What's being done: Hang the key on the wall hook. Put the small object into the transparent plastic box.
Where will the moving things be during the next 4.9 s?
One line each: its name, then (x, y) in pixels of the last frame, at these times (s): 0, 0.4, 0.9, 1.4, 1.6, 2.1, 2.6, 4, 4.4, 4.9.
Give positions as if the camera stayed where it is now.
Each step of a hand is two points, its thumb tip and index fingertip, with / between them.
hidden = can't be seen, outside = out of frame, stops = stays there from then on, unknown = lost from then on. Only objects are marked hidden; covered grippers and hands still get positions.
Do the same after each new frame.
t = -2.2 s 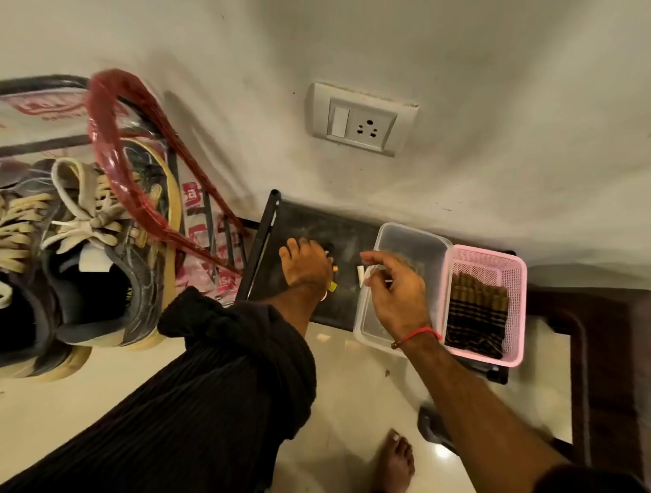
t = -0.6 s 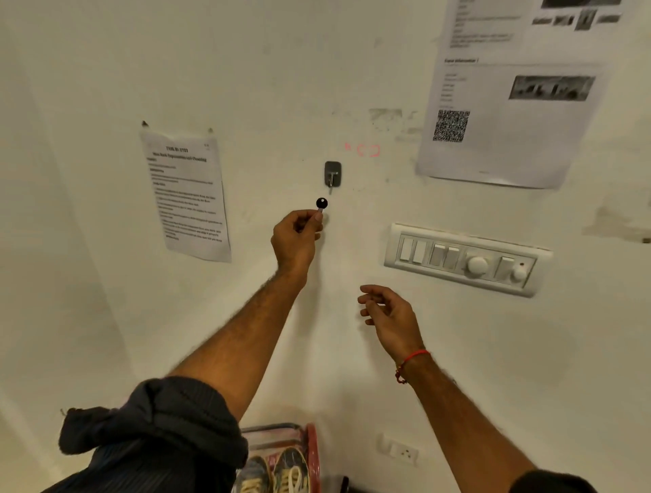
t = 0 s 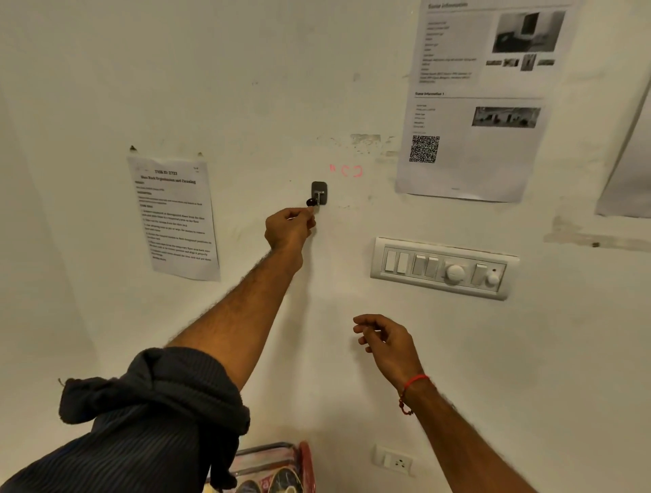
left hand: (309, 212)/(308, 212) (311, 210)/(309, 211) (312, 211)/(310, 213) (323, 254)/(326, 255) (349, 335)/(351, 330) (383, 443)/(385, 431) outside outside outside outside
right hand: (369, 329)/(356, 321) (378, 332)/(366, 324) (373, 329)/(360, 321) (380, 314)/(369, 305) (384, 332)/(371, 324) (422, 457)/(414, 453) outside outside outside outside

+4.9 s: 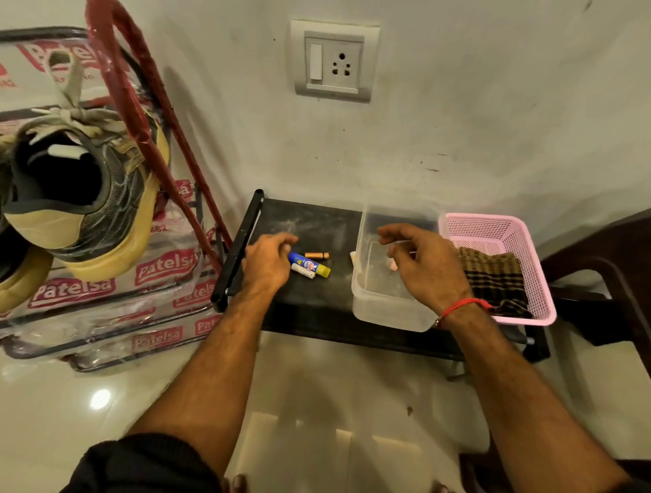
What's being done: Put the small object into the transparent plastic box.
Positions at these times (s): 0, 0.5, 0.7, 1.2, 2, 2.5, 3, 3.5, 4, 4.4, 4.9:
blue and yellow glue stick: (309, 264) (281, 238) (263, 214) (314, 170) (326, 234) stops
orange battery: (317, 255) (317, 255) (317, 255) (376, 196) (349, 231) stops
white battery: (303, 271) (303, 271) (303, 271) (303, 271) (303, 271) (302, 265) (279, 234) (296, 233) (293, 205) (401, 240) (321, 243)
white battery: (355, 260) (355, 260) (355, 260) (355, 260) (355, 260) (355, 260) (355, 260) (358, 237) (361, 211) (410, 263) (408, 268)
left hand: (290, 250)/(299, 242) (274, 240)/(267, 237) (254, 218)/(246, 223) (313, 181)/(308, 191) (383, 227)/(381, 231) (304, 269)/(305, 258) (274, 235)/(277, 240) (289, 235)/(289, 237) (291, 206)/(297, 206) (396, 240)/(397, 231) (362, 229)/(386, 230)
right hand: (390, 243)/(376, 230) (329, 237)/(320, 228) (323, 257)/(317, 241) (376, 211)/(375, 197) (413, 248)/(407, 237) (340, 217)/(327, 214) (330, 244)/(327, 232) (343, 275)/(338, 238) (363, 216)/(363, 209) (412, 258)/(420, 251) (416, 266)/(420, 255)

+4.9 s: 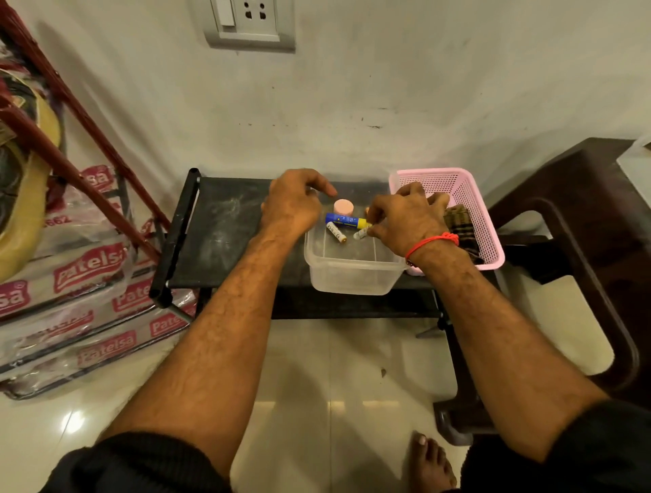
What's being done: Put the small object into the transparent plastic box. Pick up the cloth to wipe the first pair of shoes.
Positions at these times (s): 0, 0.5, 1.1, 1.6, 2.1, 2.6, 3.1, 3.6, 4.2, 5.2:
white battery: (362, 233) (298, 223) stops
transparent plastic box: (354, 244) (355, 235) (270, 221) (275, 224) (281, 222) stops
brown and black checked cloth: (460, 230) (460, 230) (460, 230) (460, 230) (460, 230) (434, 233) (426, 237) (447, 202) (379, 336) outside
left hand: (308, 197)/(332, 195) (320, 241)/(313, 220) (233, 236)/(227, 207) (240, 211)/(234, 216) (290, 247)/(280, 218) (394, 244)/(402, 226) (410, 250)/(410, 231) (403, 184)/(415, 208) (377, 267)/(345, 213) (138, 455)/(170, 325)
right hand: (368, 229)/(371, 217) (391, 225)/(396, 198) (317, 227)/(307, 202) (325, 227)/(327, 203) (444, 240)/(432, 218) (430, 255)/(443, 234) (444, 244)/(438, 231) (457, 193)/(439, 181) (429, 275)/(363, 269) outside/(265, 304)

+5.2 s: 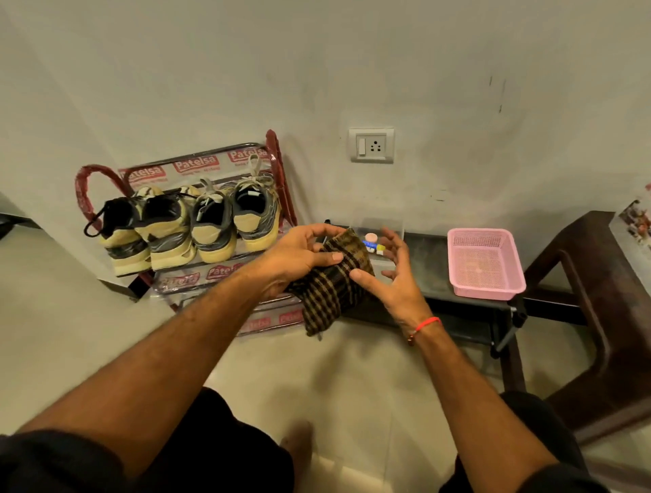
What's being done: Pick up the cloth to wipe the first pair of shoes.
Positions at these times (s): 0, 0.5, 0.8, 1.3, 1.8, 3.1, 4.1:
brown and black checked cloth: (332, 280) (316, 319) (334, 282) (293, 282) (329, 277) (355, 257) (364, 294)
grey sneaker with yellow sole: (256, 211) (256, 211) (256, 211) (256, 211) (256, 211) (244, 198) (363, 298)
left hand: (339, 258)/(346, 238) (323, 265)/(329, 249) (303, 266)/(316, 281) (304, 256)/(317, 247) (280, 231)/(279, 228) (240, 177)/(240, 183) (333, 271)/(346, 271)
right hand: (350, 273)/(369, 237) (336, 292)/(326, 287) (355, 271)/(338, 263) (318, 289)/(341, 234) (346, 260)/(337, 252) (379, 243)/(351, 240) (371, 310)/(353, 272)

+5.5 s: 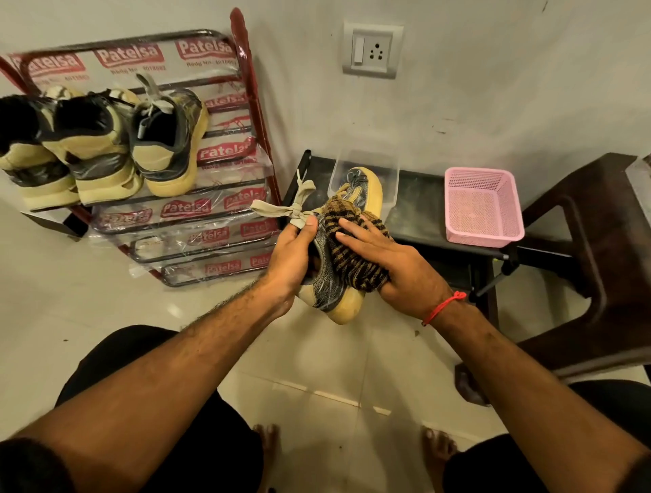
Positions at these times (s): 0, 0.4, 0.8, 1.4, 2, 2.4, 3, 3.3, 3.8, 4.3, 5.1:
brown and black checked cloth: (355, 247) (356, 242) (367, 227) (333, 263) (369, 252) (353, 281) (400, 244) (370, 265) (364, 267) (399, 257) (356, 295)
grey sneaker with yellow sole: (341, 247) (345, 237) (355, 209) (332, 228) (353, 265) (354, 259) (355, 269) (347, 274) (349, 270) (355, 272) (350, 270)
left hand: (312, 216)/(322, 217) (315, 209)/(326, 206) (324, 203)/(332, 198) (298, 215)/(308, 216) (334, 243)/(336, 230) (330, 242)/(339, 232) (335, 248)/(346, 239) (330, 246)/(341, 239) (333, 242)/(341, 234) (336, 246)/(346, 243) (330, 240)/(344, 247)
right hand: (367, 270)/(340, 229) (367, 262)/(343, 218) (371, 244)/(353, 208) (342, 290)/(319, 247) (372, 277)/(362, 234) (358, 295)/(348, 255) (386, 267)/(384, 227) (366, 280)/(359, 240) (365, 279)/(357, 243) (399, 255)/(392, 231) (348, 297)/(341, 270)

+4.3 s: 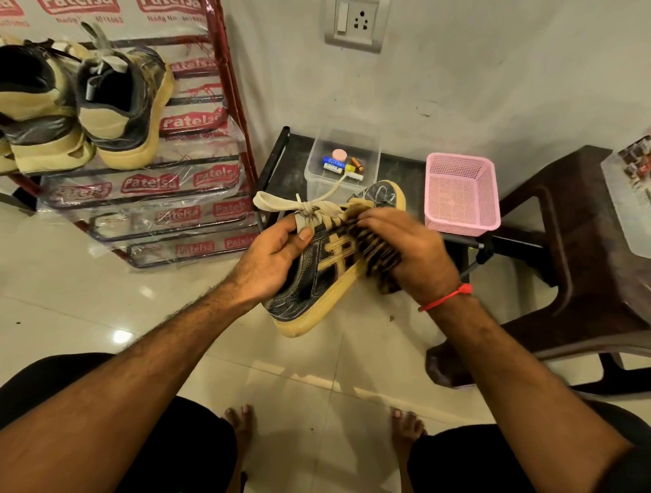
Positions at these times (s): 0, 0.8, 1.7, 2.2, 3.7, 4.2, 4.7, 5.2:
brown and black checked cloth: (374, 244) (327, 283) (326, 283) (364, 252) (319, 296) (350, 269) (346, 271) (314, 307)
grey sneaker with yellow sole: (328, 259) (323, 256) (323, 257) (322, 262) (326, 234) (313, 242) (314, 247) (320, 241)
left hand: (309, 231)/(319, 228) (303, 224)/(317, 232) (295, 224)/(313, 233) (297, 225)/(312, 233) (306, 227)/(314, 212) (300, 219)/(308, 206) (304, 223)/(310, 210) (294, 203)/(314, 215)
right hand: (374, 242)/(369, 217) (320, 285)/(313, 256) (319, 272)/(314, 246) (357, 243)/(353, 216) (305, 300)/(298, 274) (330, 266)/(331, 244) (318, 282)/(316, 258) (300, 301)/(296, 277)

